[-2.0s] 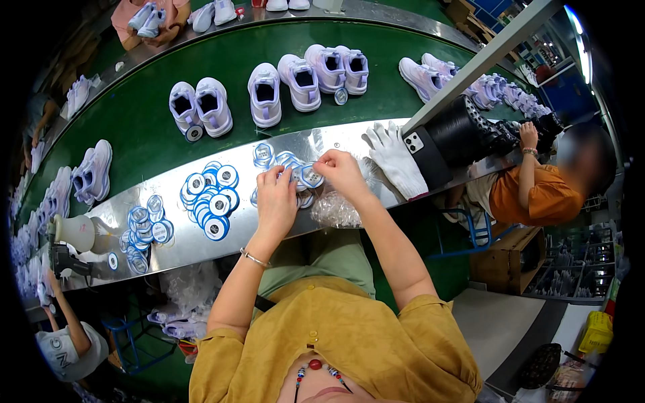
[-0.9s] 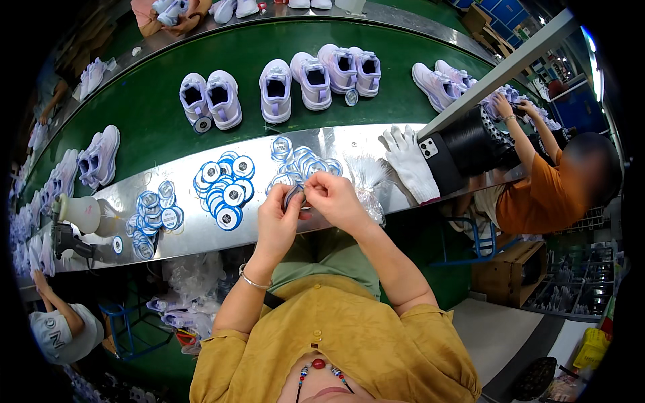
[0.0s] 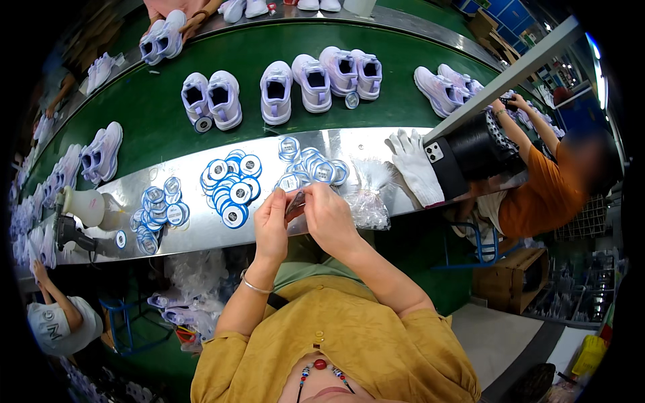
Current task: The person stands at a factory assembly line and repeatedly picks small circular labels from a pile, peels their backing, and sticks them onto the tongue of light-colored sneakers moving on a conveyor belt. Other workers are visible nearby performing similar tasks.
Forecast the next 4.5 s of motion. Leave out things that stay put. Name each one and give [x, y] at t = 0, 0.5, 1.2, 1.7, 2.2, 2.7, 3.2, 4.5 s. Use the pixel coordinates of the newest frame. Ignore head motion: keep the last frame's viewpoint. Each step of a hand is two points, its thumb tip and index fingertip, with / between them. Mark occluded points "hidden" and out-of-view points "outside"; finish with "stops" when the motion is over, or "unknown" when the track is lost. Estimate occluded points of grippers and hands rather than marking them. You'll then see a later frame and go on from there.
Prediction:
pale blue round tag: [294, 203] [282, 216] [281, 227] hidden hidden hidden [151, 223] hidden
blue round tag with black center: [241, 192] [241, 192] [240, 191] [251, 195] [250, 206] [187, 218] [151, 225] hidden
left hand: [286, 192]/[297, 197] [277, 208]/[278, 209] [238, 193]/[230, 185] [251, 198]/[245, 199] [252, 203]/[254, 204] [183, 207]/[186, 211] [138, 176]/[139, 181] [375, 210]/[377, 189]
right hand: [307, 197]/[311, 195] [288, 210]/[288, 211] [277, 217]/[282, 220] [264, 200]/[266, 200] [262, 202]/[266, 204] [248, 225]/[246, 202] [354, 177]/[353, 171] [396, 126]/[395, 124]

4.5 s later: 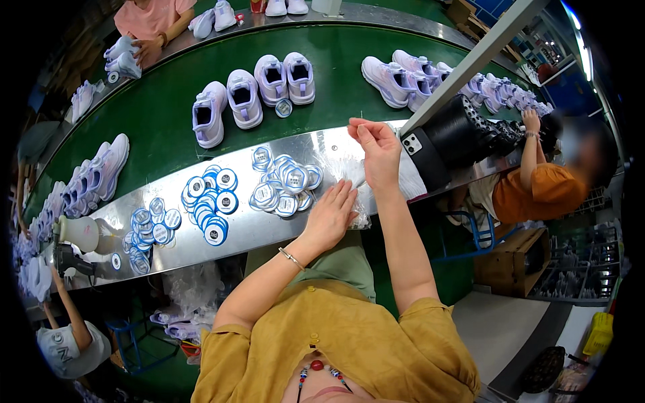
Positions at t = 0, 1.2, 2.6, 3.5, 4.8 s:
pale blue round tag: [294, 179] [300, 177] [311, 193] [278, 214] [283, 214]
blue round tag with black center: [227, 201] [227, 201] [227, 201] [227, 201] [259, 172]
left hand: [354, 213]/[353, 191] [299, 176]/[293, 174] [302, 192]/[303, 189] [267, 202]/[266, 199] [258, 192]/[252, 189]
right hand: [361, 125]/[361, 124] [321, 180]/[323, 183] [321, 190]/[322, 188] [292, 213]/[293, 217] [279, 205]/[282, 208]

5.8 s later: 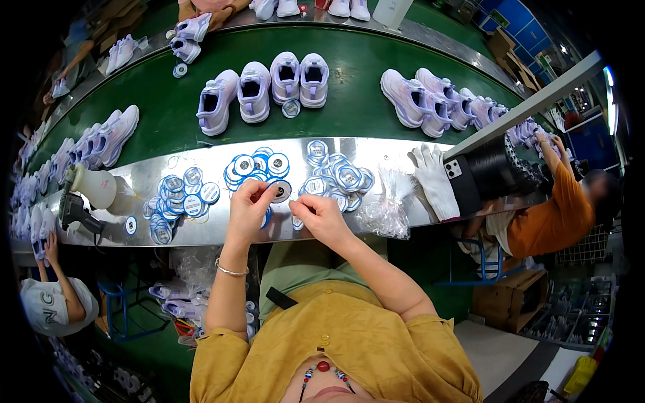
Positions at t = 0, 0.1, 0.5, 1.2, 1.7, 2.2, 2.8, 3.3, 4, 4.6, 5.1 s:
lavender sneaker: [402, 98] [402, 98] [402, 98] [402, 98] [410, 100] [356, 101] [343, 105] [338, 104] [336, 94] [323, 100] [323, 100]
lavender sneaker: [431, 111] [431, 111] [431, 111] [431, 111] [434, 112] [390, 103] [377, 101] [373, 101] [359, 97] stops
pale blue round tag: [297, 222] [297, 224] [300, 219] [335, 216] hidden hidden hidden hidden hidden hidden hidden
blue round tag with black center: [279, 190] [281, 192] [290, 197] [335, 205] hidden hidden hidden hidden hidden hidden hidden
left hand: [276, 190]/[272, 194] [277, 192]/[274, 194] [287, 201]/[288, 194] [328, 189]/[326, 192] [418, 129]/[418, 110] [356, 123]/[354, 115] [337, 131]/[334, 131] [334, 130]/[333, 131] [347, 121]/[349, 123] [334, 120]/[335, 123] [315, 117]/[318, 115]
right hand: [294, 205]/[298, 212] [292, 206]/[298, 213] [295, 199]/[298, 206] [334, 203]/[334, 201] [437, 126]/[440, 129] [383, 121]/[385, 125] [373, 143]/[372, 140] [361, 141]/[360, 138] [351, 111]/[347, 106] [341, 114]/[339, 113] [331, 113]/[329, 113]

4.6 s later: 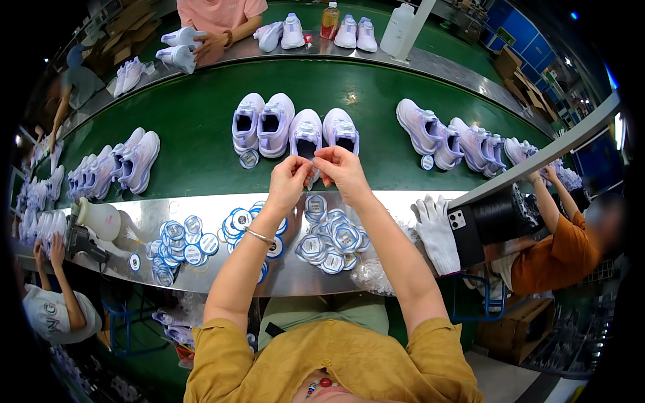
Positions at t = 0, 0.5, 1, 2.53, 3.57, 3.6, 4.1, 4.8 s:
left hand: [310, 164]/[311, 167] [290, 161]/[294, 158] [285, 163]/[290, 146] [291, 195]/[292, 186] [415, 269]/[425, 251] [415, 265]/[427, 248] [364, 293]/[365, 291] [346, 269]/[353, 274]
right hand: [316, 160]/[316, 158] [306, 158]/[305, 157] [299, 160]/[296, 157] [418, 220]/[418, 219] [468, 238]/[467, 237] [461, 252]/[461, 250] [375, 293]/[371, 298] [390, 280]/[393, 266]

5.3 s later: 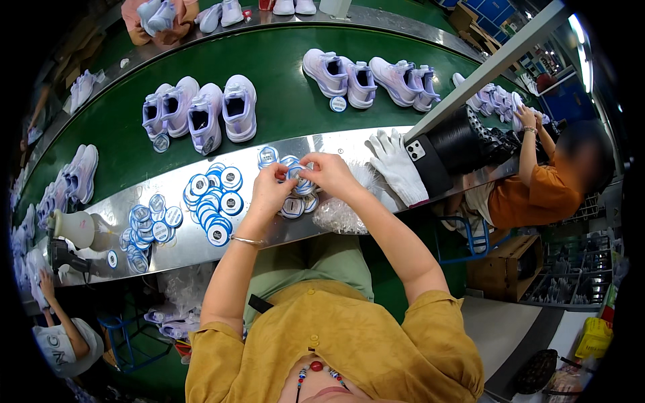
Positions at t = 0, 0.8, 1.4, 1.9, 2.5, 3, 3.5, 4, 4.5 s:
pale blue round tag: [296, 174] [292, 174] [295, 196] [289, 197] [298, 217] [289, 222] [282, 225] [276, 216] hidden
blue round tag with black center: [232, 204] [232, 204] [232, 204] [232, 204] [232, 204] [232, 204] [252, 184] [243, 178] [241, 179]
left hand: [295, 181]/[287, 174] [290, 180]/[287, 178] [297, 200]/[294, 198] [291, 199]/[288, 192] [292, 214]/[293, 210] [273, 236]/[272, 238] [253, 193]/[240, 187] [240, 183]/[237, 182] [238, 188]/[235, 189]
right hand: [302, 175]/[305, 167] [315, 176]/[316, 169] [305, 192]/[306, 192] [307, 202]/[311, 204] [311, 216]/[314, 216] [282, 239]/[281, 236] [279, 219]/[286, 224] [272, 208]/[276, 213] [253, 190]/[258, 194]

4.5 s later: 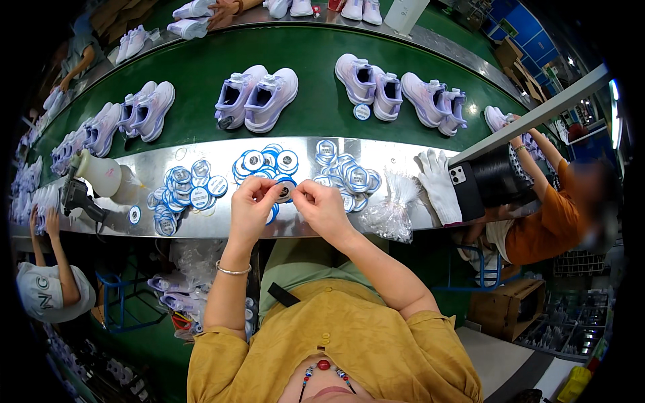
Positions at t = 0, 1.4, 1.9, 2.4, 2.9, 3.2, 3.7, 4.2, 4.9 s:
blue round tag with black center: [283, 191] [183, 195] hidden hidden hidden hidden hidden hidden hidden
left hand: [280, 187]/[276, 188] [164, 156]/[165, 157] [151, 161]/[154, 164] [147, 151]/[145, 151] [292, 209]/[298, 209] [321, 174]/[320, 161] [339, 162]/[335, 152] [335, 165]/[330, 158] [325, 165]/[320, 163]
right hand: [295, 193]/[299, 198] [272, 211]/[273, 198] [279, 208]/[278, 200] [281, 209]/[280, 204] [292, 201]/[284, 199] [380, 174]/[371, 171] [371, 184]/[367, 185] [357, 181]/[356, 184] [342, 174]/[346, 180]

